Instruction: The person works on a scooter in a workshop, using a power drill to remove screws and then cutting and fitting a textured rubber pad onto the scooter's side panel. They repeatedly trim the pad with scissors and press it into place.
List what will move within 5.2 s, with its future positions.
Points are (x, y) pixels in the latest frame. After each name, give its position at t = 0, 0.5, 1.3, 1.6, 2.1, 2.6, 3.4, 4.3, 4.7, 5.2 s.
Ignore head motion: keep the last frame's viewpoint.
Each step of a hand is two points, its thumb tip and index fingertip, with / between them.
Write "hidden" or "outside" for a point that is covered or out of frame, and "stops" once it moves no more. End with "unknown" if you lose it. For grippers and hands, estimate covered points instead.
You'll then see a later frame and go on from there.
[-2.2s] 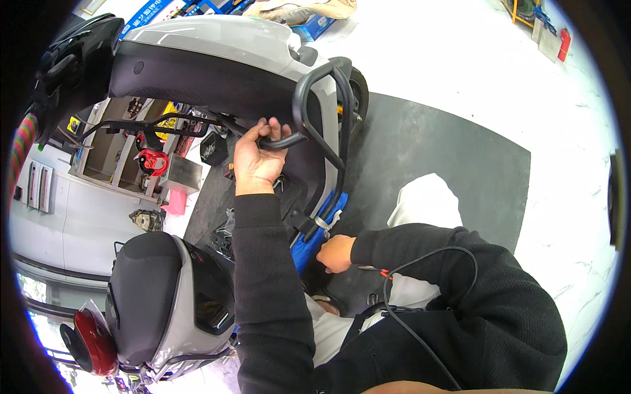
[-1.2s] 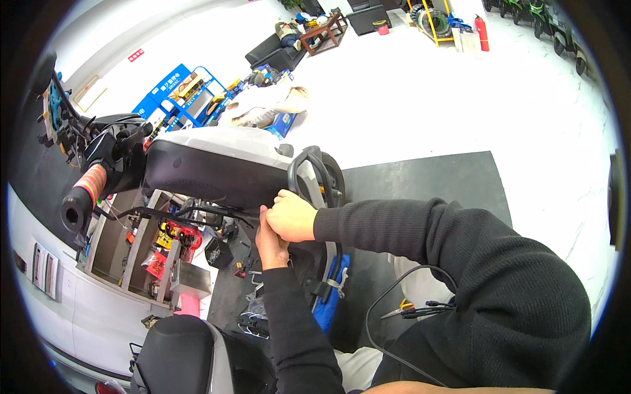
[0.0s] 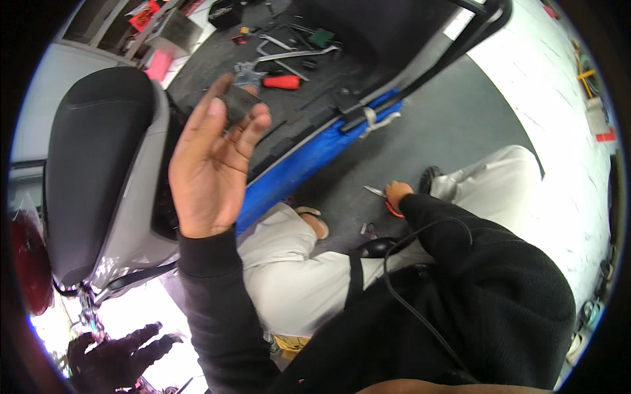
dark textured rubber pad: (238, 102) (231, 99) (275, 71) (341, 83) (387, 99) (384, 97) (383, 101) (385, 103) (389, 108) (383, 105)
scissors with red and yellow handles: (385, 196) (385, 195) (412, 159) (460, 115) (426, 134) (424, 137) (417, 139) (413, 144) (407, 154) (400, 148)
left hand: (211, 104)/(233, 84) (204, 112)/(225, 79) (266, 78)/(267, 56) (343, 85)/(333, 73) (390, 95)/(383, 95) (388, 92)/(381, 95) (385, 98)/(380, 100) (387, 103)/(385, 103) (392, 109)/(388, 110) (381, 97)/(372, 96)
right hand: (388, 197)/(390, 196) (391, 199)/(392, 195) (429, 180)/(409, 169) (453, 143)/(415, 120) (420, 160)/(394, 139) (417, 164)/(394, 141) (414, 164)/(392, 143) (409, 164)/(393, 143) (403, 168)/(396, 157) (394, 161)/(404, 156)

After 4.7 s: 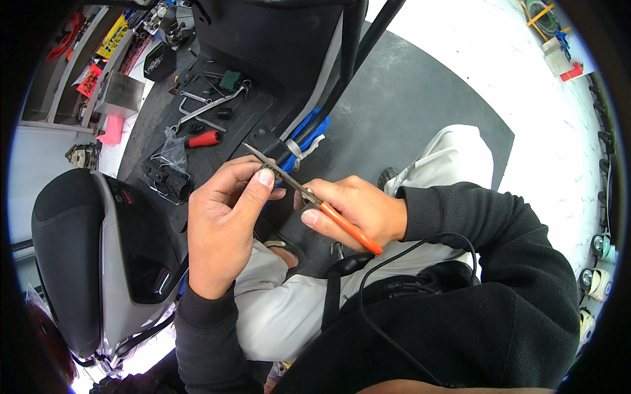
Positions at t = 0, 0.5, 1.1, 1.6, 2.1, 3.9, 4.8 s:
dark textured rubber pad: (269, 170) (263, 169) (240, 44) (244, 9) (243, 7) (298, 8) outside
scissors with red and yellow handles: (314, 200) (312, 191) (335, 234) (333, 230) (344, 213) (354, 207) (354, 207)
left hand: (268, 175)/(273, 169) (253, 167)/(254, 160) (216, 44)/(231, 39) (219, 6)/(236, 4) outside outside outside
right hand: (308, 219)/(304, 206) (306, 209)/(319, 198) (349, 241)/(345, 232) (345, 232)/(342, 230) (354, 218)/(354, 216) outside outside

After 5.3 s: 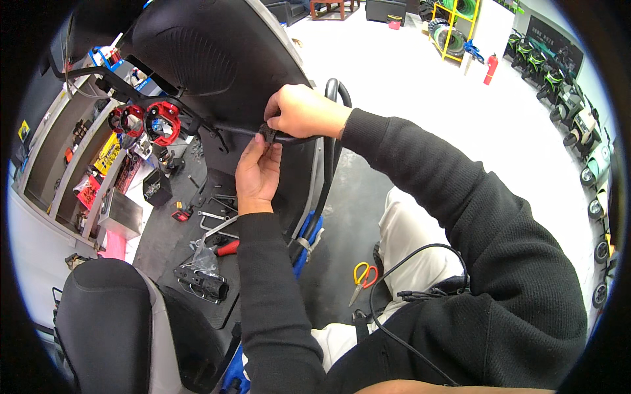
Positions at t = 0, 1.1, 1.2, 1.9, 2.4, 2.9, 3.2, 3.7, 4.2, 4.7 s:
right hand: (274, 124)/(272, 119) (263, 135)/(272, 130) (263, 136)/(269, 132) (266, 136)/(275, 132) (262, 134)/(267, 133) (265, 125)/(274, 128) (278, 122)/(287, 121) (275, 138)/(278, 130) (271, 132)/(277, 124) (270, 133)/(281, 130)

